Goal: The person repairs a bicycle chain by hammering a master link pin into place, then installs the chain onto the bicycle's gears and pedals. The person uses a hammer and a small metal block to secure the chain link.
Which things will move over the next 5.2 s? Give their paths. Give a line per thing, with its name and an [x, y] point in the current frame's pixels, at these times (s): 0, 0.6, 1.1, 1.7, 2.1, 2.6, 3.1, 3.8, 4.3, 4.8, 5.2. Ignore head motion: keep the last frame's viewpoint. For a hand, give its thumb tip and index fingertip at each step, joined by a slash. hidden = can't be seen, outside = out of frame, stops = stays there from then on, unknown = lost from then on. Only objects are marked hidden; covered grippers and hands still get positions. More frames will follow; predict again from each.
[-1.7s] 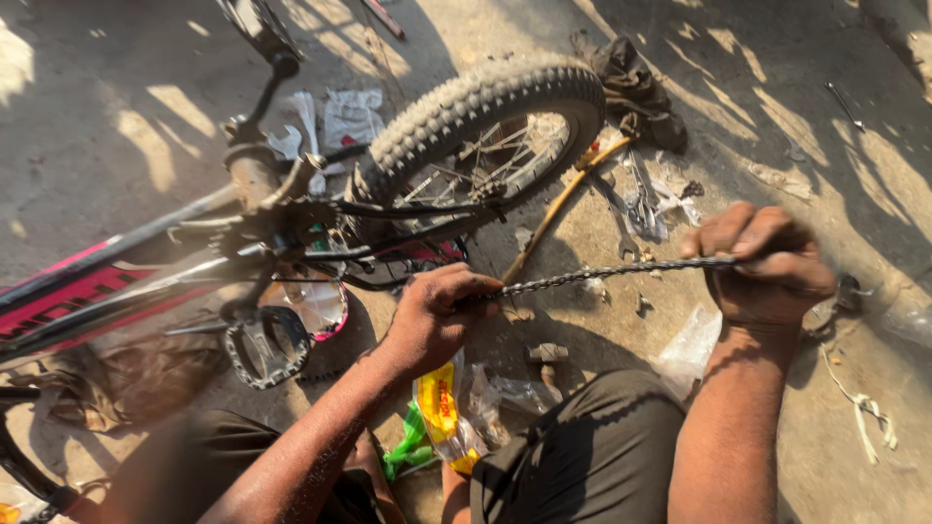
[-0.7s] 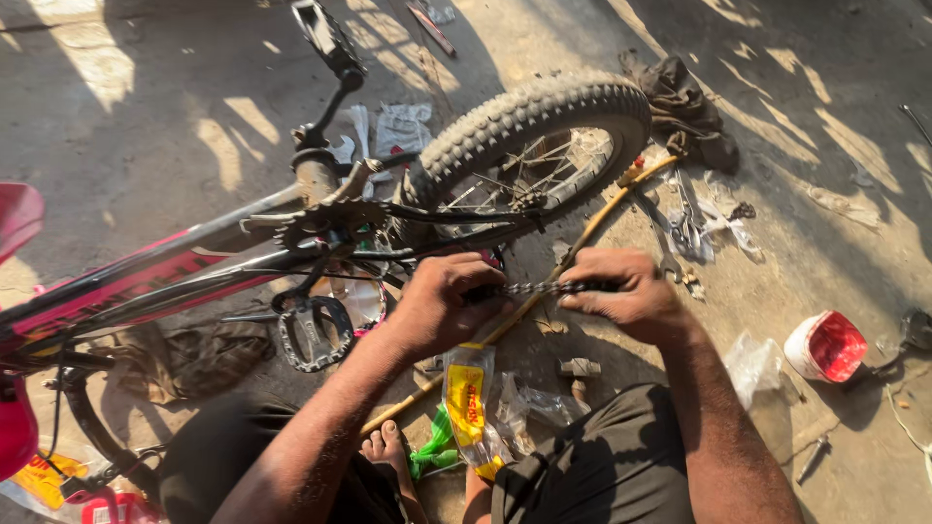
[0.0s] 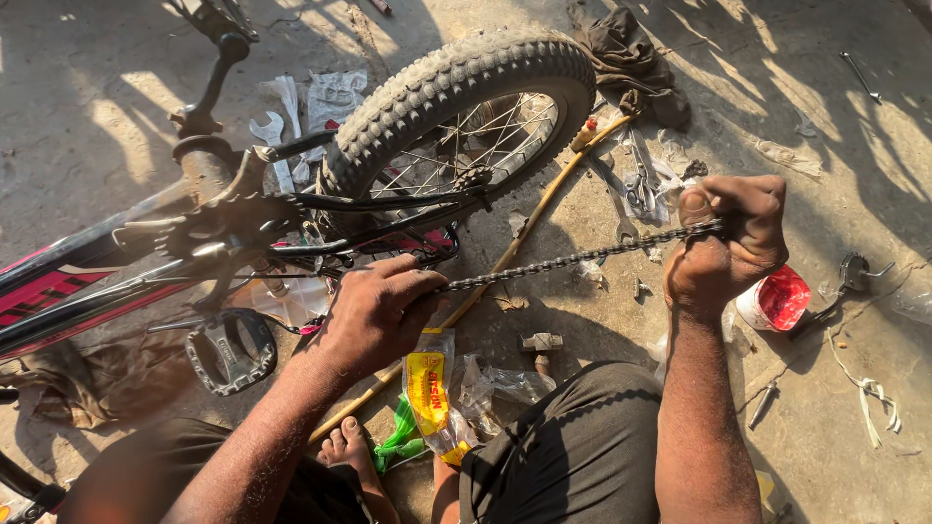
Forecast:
bicycle chain: [580, 258] [619, 272] [640, 273] [575, 204] [549, 219] [532, 239] [444, 266] [508, 276] [550, 240] [608, 260] [614, 263]
left hand: [440, 300]/[442, 285] [501, 337]/[498, 316] [491, 334]/[485, 322] [415, 239]/[415, 224] [406, 235]/[413, 228] [416, 238]/[420, 233] [399, 211]/[455, 257] [469, 293]/[473, 289] [452, 298]/[455, 283] [496, 335]/[481, 332] [497, 332]/[483, 333]
right hand: [693, 195]/[708, 189] [771, 187]/[711, 172] [831, 203]/[789, 177] [704, 176]/[702, 174] [675, 173]/[678, 173] [643, 189]/[648, 182] [499, 275]/[487, 224] [540, 280]/[538, 262] [651, 210]/[659, 201] [719, 169]/[657, 173] [733, 174]/[654, 173]

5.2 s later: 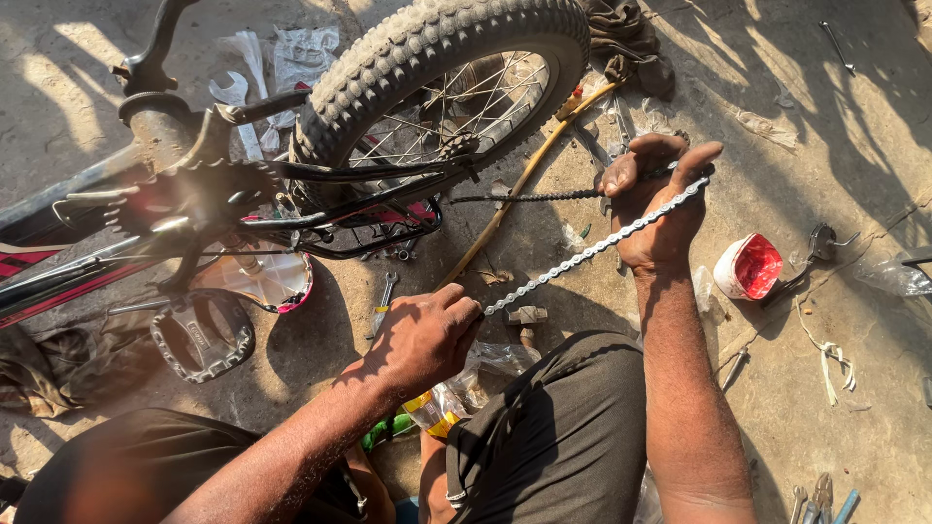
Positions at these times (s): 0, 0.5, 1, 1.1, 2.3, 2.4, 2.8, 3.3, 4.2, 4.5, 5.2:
bicycle chain: [600, 246] [565, 231] [560, 217] [564, 221] [449, 254] [450, 251] [490, 250] [497, 249] [422, 299] [427, 299] [426, 309]
pink and black bicycle: [197, 196] [197, 196] [197, 196] [197, 196] [197, 196] [197, 196] [197, 196] [197, 196] [187, 225] [186, 230] [173, 286]
left hand: [480, 320]/[465, 321] [438, 304]/[443, 280] [397, 262]/[396, 246] [401, 262]/[400, 241] [429, 256]/[440, 252] [427, 245]/[441, 258] [387, 219]/[442, 262] [390, 224]/[443, 263] [68, 227]/[52, 216] [51, 248]/outside [54, 265]/[13, 256]
right hand: [721, 151]/[640, 150] [649, 154]/[646, 156] [708, 159]/[696, 162] [713, 155]/[698, 161] [467, 258]/[455, 260] [479, 247]/[471, 251] [569, 220]/[563, 217] [587, 220]/[572, 217] [370, 220]/[375, 178] [369, 210]/[393, 196] [377, 280]/[406, 251]

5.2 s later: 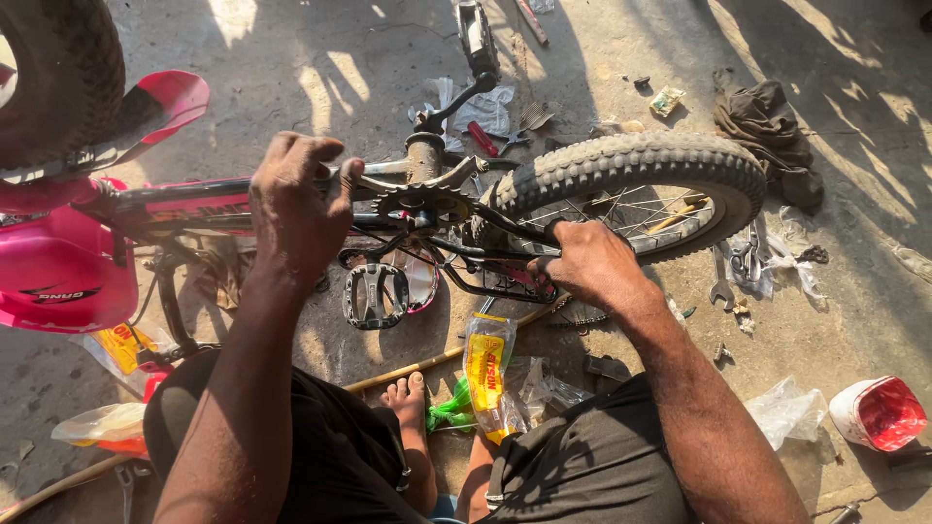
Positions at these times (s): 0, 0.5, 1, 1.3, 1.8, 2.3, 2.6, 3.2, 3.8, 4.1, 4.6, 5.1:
bicycle chain: [561, 309] [501, 317] [501, 279] [503, 293] [532, 318] [510, 286] [520, 278] [503, 290] [487, 284] [466, 252] [411, 196] [404, 203]
pink and black bicycle: [422, 207] [418, 206] [429, 207] [436, 219] [451, 222] [435, 220] [426, 231] [431, 221] [427, 184] stops
left hand: [362, 165]/[343, 150] [392, 282]/[362, 256] [449, 284]/[435, 254] [459, 298]/[439, 264] [459, 298]/[436, 250] [425, 298]/[409, 268] [433, 304]/[408, 311] [369, 298]/[348, 304] [494, 302]/[482, 252] [439, 256]/[435, 247] [276, 200]/[272, 187] [295, 222]/[299, 215]
right hand: [532, 268]/[561, 255] [504, 300]/[513, 271] [487, 273]/[493, 261] [507, 289]/[505, 267] [532, 283]/[532, 264] [527, 297]/[513, 265] [527, 292]/[529, 272] [514, 305]/[500, 275] [499, 297]/[492, 280] [505, 280]/[497, 257] [535, 215]/[540, 195] [522, 211]/[520, 191]

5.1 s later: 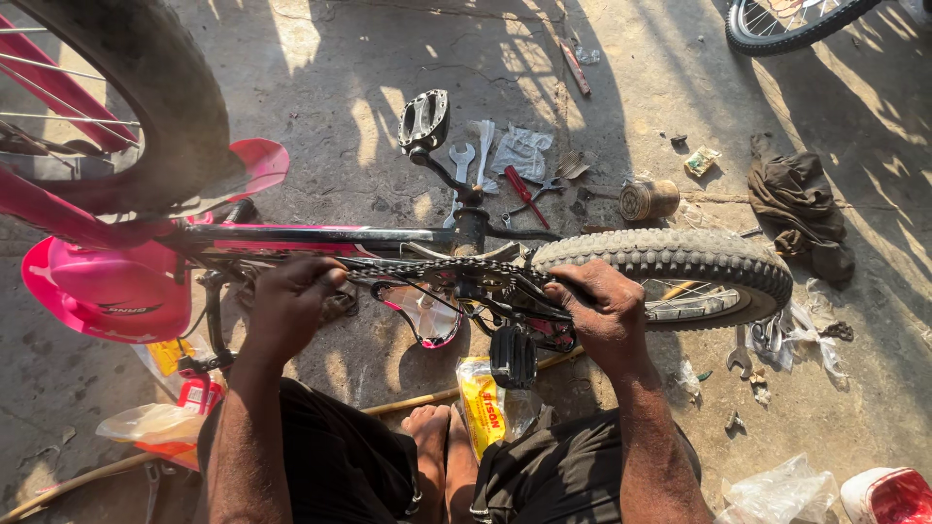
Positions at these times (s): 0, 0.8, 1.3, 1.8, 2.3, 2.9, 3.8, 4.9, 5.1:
bicycle chain: [444, 266] [501, 262] [535, 268] [516, 266] [514, 262] [536, 270] [533, 268] [521, 264] [525, 262]
left hand: [340, 272]/[345, 264] [405, 282]/[402, 286] [502, 300]/[498, 280] [504, 283]/[489, 280] [519, 315]/[496, 322] [489, 325]/[478, 328] [462, 321]/[460, 321] [528, 312]/[521, 308] [555, 298]/[544, 303]
right hand: [555, 287]/[555, 268] [587, 308]/[589, 291] [660, 316]/[660, 301] [608, 314]/[613, 313] [566, 311]/[559, 315] [690, 314]/[703, 299] [684, 307]/[688, 299] [592, 310]/[579, 305] [586, 304]/[577, 297]

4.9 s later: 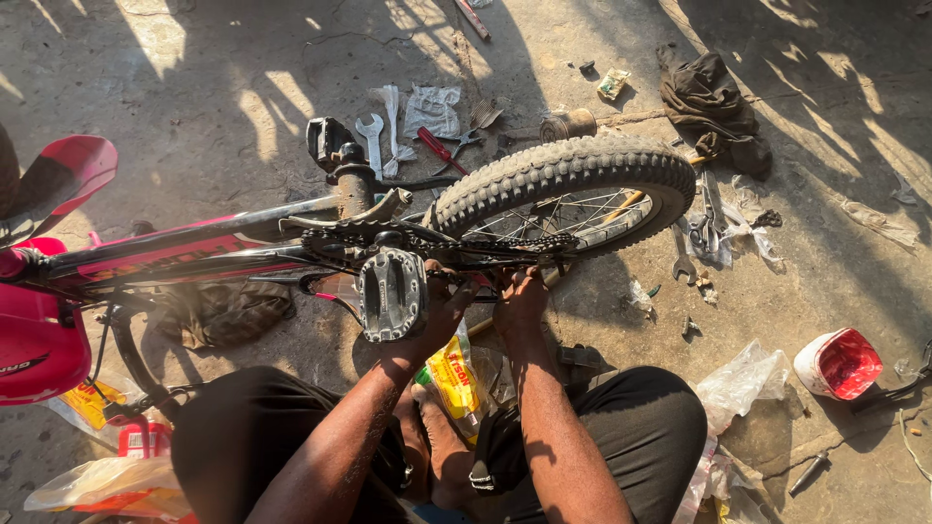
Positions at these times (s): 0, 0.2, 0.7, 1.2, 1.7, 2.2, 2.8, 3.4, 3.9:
bicycle chain: [451, 243] [451, 240] [447, 237] [458, 242] [406, 227] [396, 230] [370, 248] [394, 240] [389, 249]
left hand: [468, 290]/[462, 287] [487, 269]/[479, 276] [490, 257]/[486, 257] [497, 261]/[492, 246] [497, 267]/[493, 245] [494, 270]/[492, 248] [332, 280]/[310, 271] [349, 256]/[342, 230] [344, 264]/[319, 240]
right hand: [534, 269]/[521, 267] [524, 266]/[513, 260] [518, 256]/[502, 249] [515, 263]/[504, 255] [444, 263]/[438, 235] [432, 260]/[435, 235] [434, 261]/[436, 244] [449, 246]/[449, 226] [455, 263]/[459, 245]

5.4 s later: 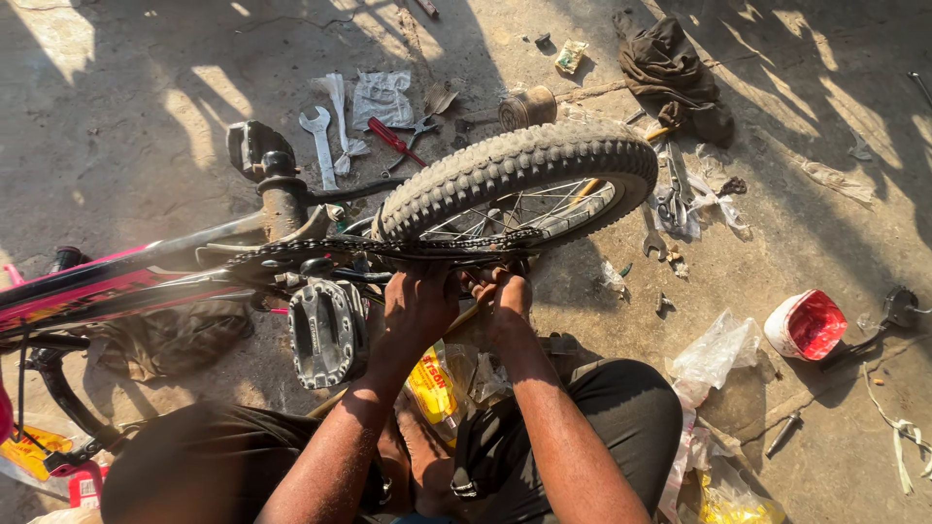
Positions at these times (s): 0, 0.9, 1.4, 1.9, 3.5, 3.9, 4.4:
bicycle chain: [393, 247] [408, 244] [419, 242] [403, 241] [361, 234] [423, 233] [394, 223]
left hand: [455, 270]/[449, 257] [462, 278]/[460, 263] [468, 282]/[466, 267] [333, 323]/[310, 322] [271, 307]/[274, 311] [373, 287]/[378, 290] [373, 285]/[374, 285]
right hand: [497, 271]/[494, 272] [493, 272]/[478, 278] [481, 269]/[476, 270] [467, 266]/[472, 270] [507, 237]/[493, 233] [446, 257]/[434, 253] [422, 267]/[419, 254]

